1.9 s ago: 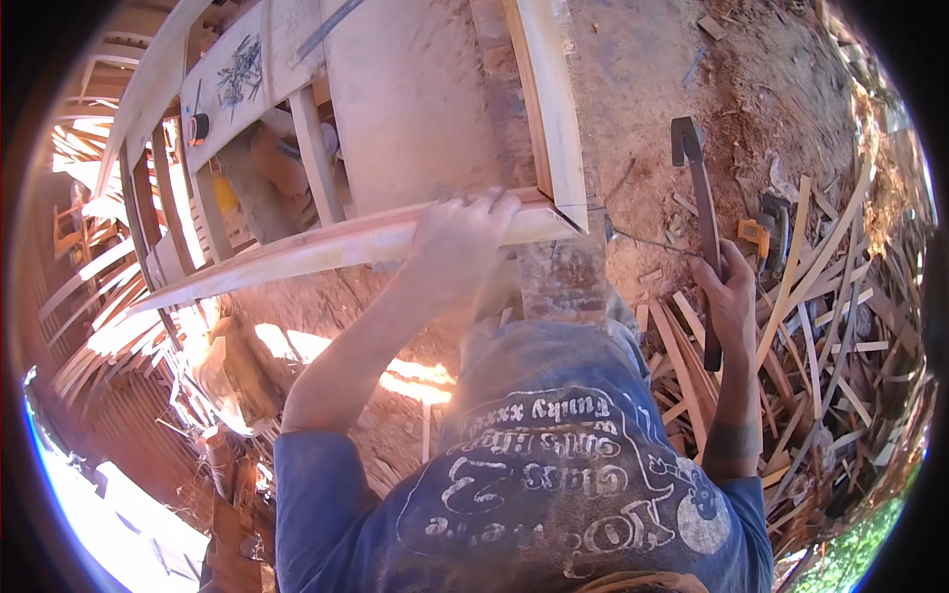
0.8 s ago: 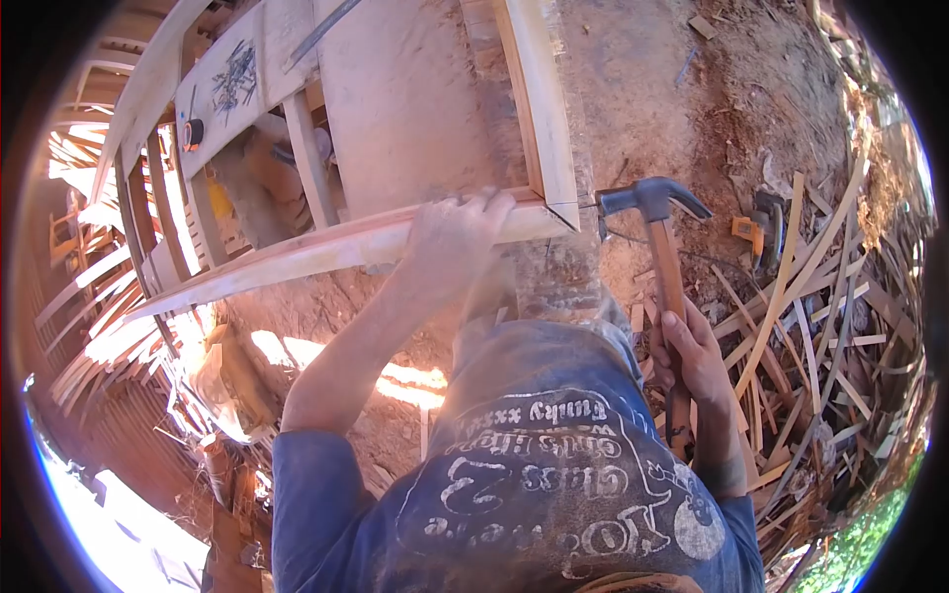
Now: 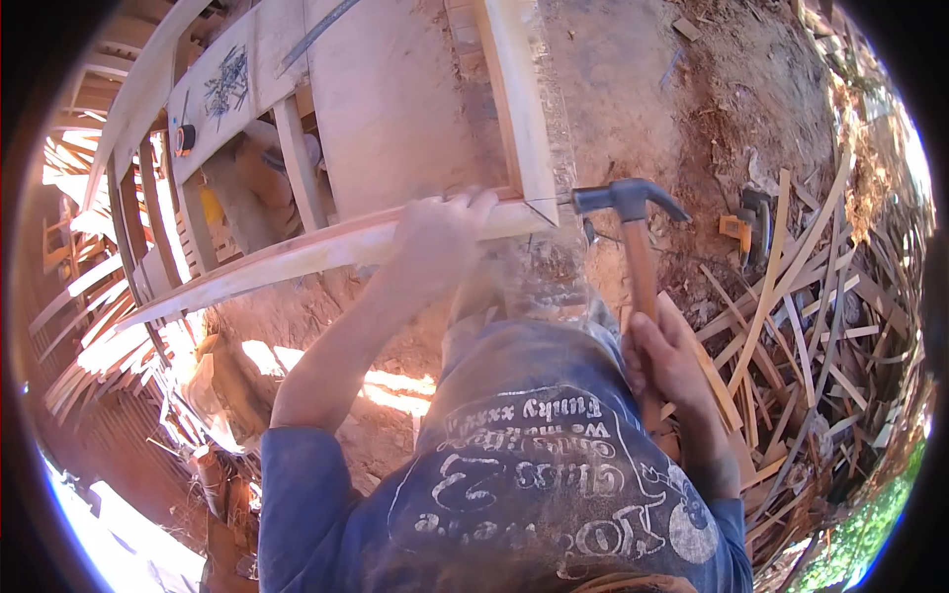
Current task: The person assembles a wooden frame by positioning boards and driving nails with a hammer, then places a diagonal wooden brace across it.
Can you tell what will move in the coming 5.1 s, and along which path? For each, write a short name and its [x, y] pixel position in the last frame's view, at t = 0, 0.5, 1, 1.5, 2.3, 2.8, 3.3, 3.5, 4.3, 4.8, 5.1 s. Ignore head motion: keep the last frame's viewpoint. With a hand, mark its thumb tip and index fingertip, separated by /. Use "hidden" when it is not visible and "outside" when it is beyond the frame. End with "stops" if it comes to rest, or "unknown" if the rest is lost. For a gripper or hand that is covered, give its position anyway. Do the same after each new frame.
claw hammer with wooden handle: [642, 273] [648, 270] [661, 289] [696, 308] [692, 359] [548, 384] [405, 322] [429, 477] [466, 361] [482, 436] [453, 328]
pale wooden frame: [515, 92] [503, 74] [505, 63] [507, 44] [526, 28] outside stops
left hand: [486, 249]/[483, 202] [483, 243]/[479, 196] [499, 243]/[480, 204] [502, 244]/[487, 211] [426, 134]/[413, 123] [482, 80]/[548, 70] [483, 91]/[527, 73] [481, 94]/[527, 74] [474, 92]/[511, 69] [482, 100]/[518, 77] [487, 102]/[522, 82]
right hand: [706, 283]/[692, 293] [658, 306]/[651, 322] [666, 323]/[658, 335] [696, 326]/[681, 344] [682, 363]/[676, 371] [534, 395]/[514, 396] [413, 328]/[390, 321] [458, 470]/[444, 462] [474, 361]/[447, 357] [502, 449]/[488, 432] [451, 330]/[426, 319]

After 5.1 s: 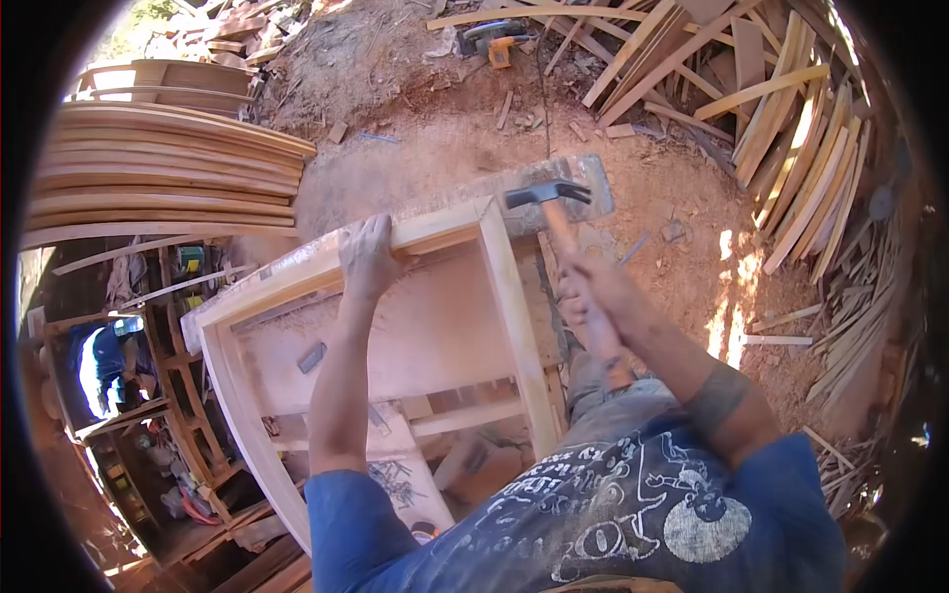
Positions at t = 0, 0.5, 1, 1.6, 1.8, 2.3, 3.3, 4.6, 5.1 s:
claw hammer with wooden handle: [568, 249] [612, 254] [555, 283] [591, 287] [631, 266] [663, 246] [721, 259] [577, 260] [592, 213]
left hand: [411, 250]/[391, 225] [411, 262]/[389, 237] [404, 256]/[383, 232] [405, 255]/[383, 231] [404, 258]/[384, 233] [401, 259]/[380, 232] [391, 260]/[370, 236] [411, 255]/[392, 229] [426, 255]/[386, 231]
right hand: [569, 251]/[564, 272] [611, 252]/[609, 275] [549, 290]/[555, 309] [587, 262]/[584, 284] [633, 240]/[628, 263] [672, 234]/[660, 250] [724, 232]/[707, 248] [579, 273]/[587, 294] [600, 229]/[607, 229]

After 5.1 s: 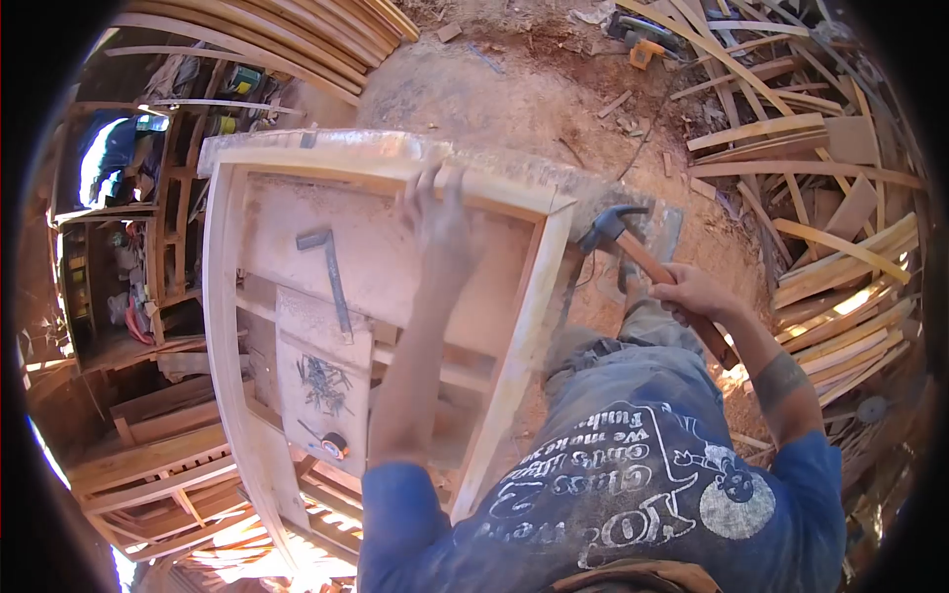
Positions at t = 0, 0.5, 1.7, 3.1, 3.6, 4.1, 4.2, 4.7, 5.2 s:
claw hammer with wooden handle: [652, 270] [668, 62] [643, 156] [624, 179] [400, 267] [407, 261] stops
pale wooden frame: [389, 169] [416, 170] [413, 187] [401, 183] [384, 170] [393, 180] [397, 178] [369, 176] [369, 176]
left hand: [484, 214]/[460, 172] [552, 285]/[523, 276] [553, 289]/[522, 283] [554, 290]/[524, 279] [548, 308]/[528, 306] [568, 296]/[545, 275] [599, 279]/[590, 259] [769, 209]/[759, 202] [738, 253]/[731, 260]
right hand: [651, 289]/[655, 290] [660, 58]/[661, 67] [654, 156]/[663, 166] [635, 199]/[635, 194] [445, 280]/[442, 276] [668, 168]/[658, 156] [734, 183]/[728, 176] [788, 195]/[788, 201] [789, 121]/[789, 118]

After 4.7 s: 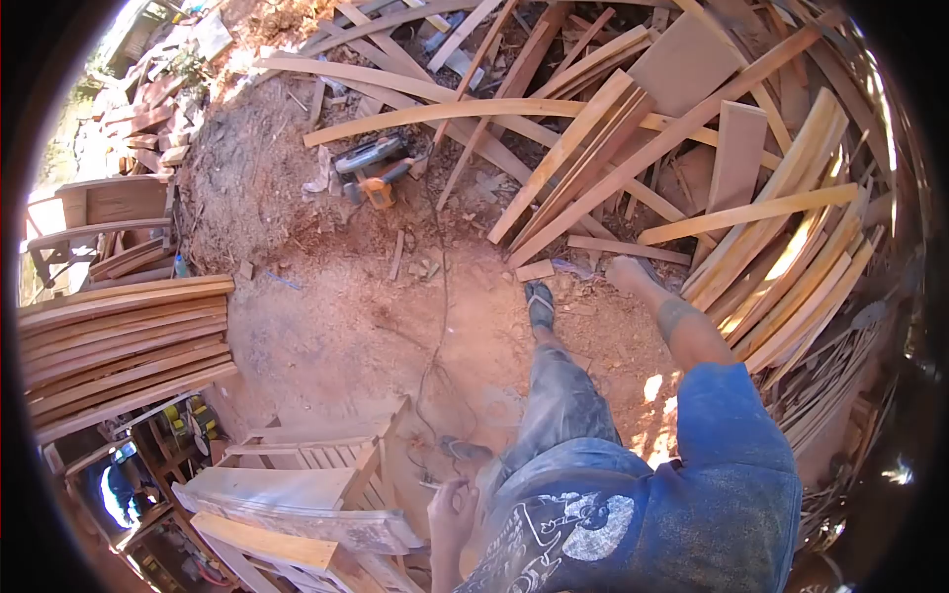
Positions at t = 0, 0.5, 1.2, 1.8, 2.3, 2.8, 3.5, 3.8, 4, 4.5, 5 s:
pale wooden frame: [259, 538] [259, 538] [259, 538] [259, 538] [259, 538] [259, 538] [253, 539] [250, 535] [238, 513] stops
reddish wooden brace board: [564, 151] [569, 155] [604, 205] [557, 227] [226, 303] [254, 581] [192, 573] [192, 573] [192, 573] [244, 587] [256, 571]
left hand: [472, 492]/[461, 484] [493, 494]/[493, 498] [507, 487]/[508, 489] [462, 460]/[464, 456] [266, 422]/[270, 419] [265, 507]/[275, 502] [273, 551]/[288, 571] [269, 539]/[290, 553] [253, 523]/[271, 537] outside outside
right hand: [608, 272]/[614, 273] [577, 129]/[576, 123] [610, 190]/[611, 188] [629, 255]/[642, 249] [284, 279]/[300, 256] [217, 522]/[205, 516] [216, 543]/[217, 539] [210, 536]/[211, 534] [197, 515]/[198, 516] [192, 507]/[194, 518] [190, 503]/[190, 514]

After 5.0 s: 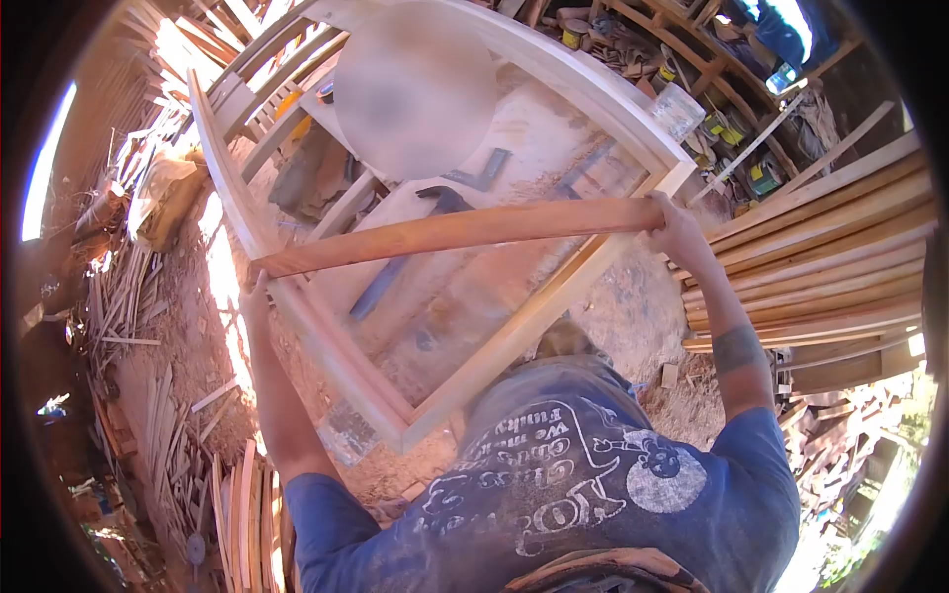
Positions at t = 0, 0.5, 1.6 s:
reddish wooden brace board: [460, 230] [419, 221] [419, 221]
left hand: [262, 269]/[261, 276] [271, 292]/[261, 289] [303, 204]/[317, 192]
right hand: [651, 230]/[651, 194] [499, 117]/[501, 114] [332, 160]/[341, 160]

